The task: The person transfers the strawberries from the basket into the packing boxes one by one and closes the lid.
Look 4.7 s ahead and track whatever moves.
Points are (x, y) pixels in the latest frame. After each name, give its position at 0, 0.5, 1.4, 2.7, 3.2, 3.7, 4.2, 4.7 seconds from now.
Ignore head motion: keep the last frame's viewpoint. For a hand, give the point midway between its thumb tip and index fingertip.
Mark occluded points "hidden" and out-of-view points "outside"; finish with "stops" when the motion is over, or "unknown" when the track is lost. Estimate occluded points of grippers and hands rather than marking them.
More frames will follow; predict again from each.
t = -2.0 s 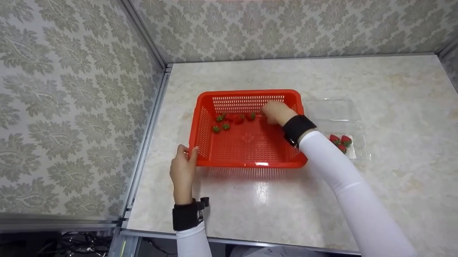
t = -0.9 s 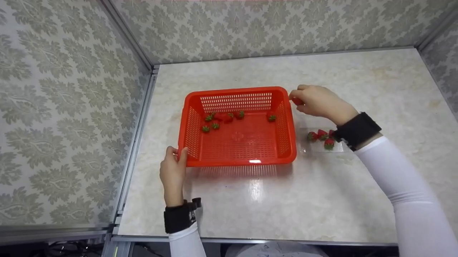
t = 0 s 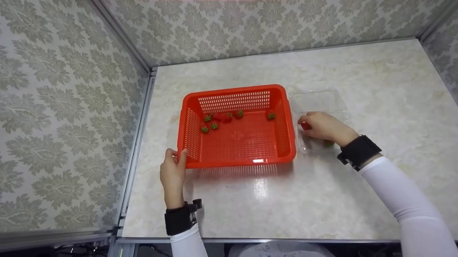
right hand: (297, 128) (296, 130) (297, 132) (274, 101) (250, 101) (258, 110) stops

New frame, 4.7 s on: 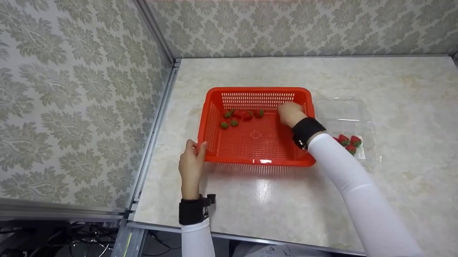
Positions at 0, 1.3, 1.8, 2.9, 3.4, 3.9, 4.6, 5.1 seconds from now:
red strawberry: hidden hidden hidden (338, 123) (337, 131) stops
right hand: (280, 114) (276, 111) (285, 105) (329, 123) (328, 132) (331, 132) (334, 129) (330, 115)

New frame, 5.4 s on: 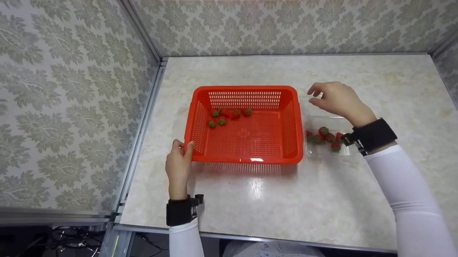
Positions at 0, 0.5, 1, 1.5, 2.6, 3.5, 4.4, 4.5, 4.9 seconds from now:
red strawberry: (247, 112) (247, 112) (247, 112) (247, 112) (245, 113) (246, 112) (283, 91) (292, 93) (313, 111)
right hand: (306, 97) (270, 92) (250, 100) (242, 109) (241, 112) (244, 112) (273, 95) (282, 96) (306, 111)

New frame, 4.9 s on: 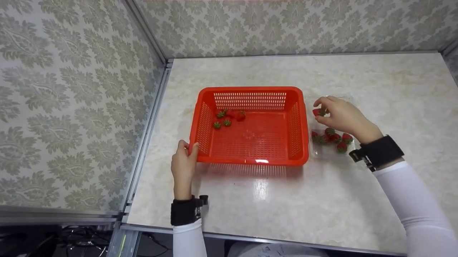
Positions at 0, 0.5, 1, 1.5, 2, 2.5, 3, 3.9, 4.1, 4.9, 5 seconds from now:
red strawberry: (319, 112) (321, 129) stops
right hand: (311, 112) (314, 130) (314, 132) (314, 130) (315, 129) (315, 127) (311, 112) (263, 101) (252, 108) (238, 114) (237, 116)

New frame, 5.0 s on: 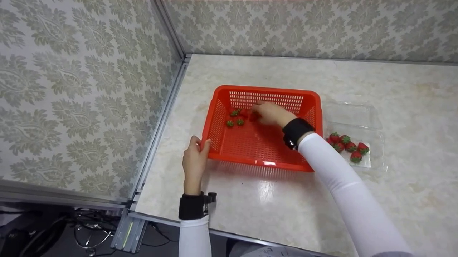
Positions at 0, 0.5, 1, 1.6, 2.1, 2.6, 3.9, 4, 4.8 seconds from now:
red strawberry: (254, 116) (253, 117) (255, 117) (269, 112) (293, 108) (335, 123) (334, 154) stops
right hand: (251, 116) (248, 119) (249, 119) (263, 115) (285, 111) (325, 126) (323, 152) (323, 152) (324, 116)

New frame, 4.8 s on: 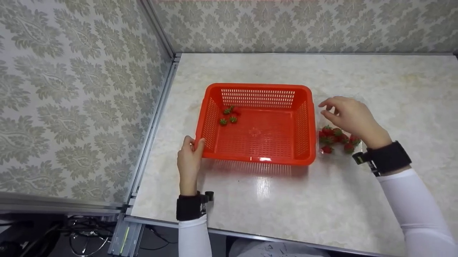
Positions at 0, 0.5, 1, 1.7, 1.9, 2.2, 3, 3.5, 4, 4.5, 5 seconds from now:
red strawberry: (235, 111) (235, 111) (235, 111) (235, 111) (232, 111) (235, 113) (257, 104) (290, 100) (340, 110) (354, 126) (350, 132)
right hand: (316, 110) (274, 91) (247, 104) (230, 110) (229, 110) (232, 112) (251, 107) (282, 103) (332, 112) (346, 128) (343, 131)

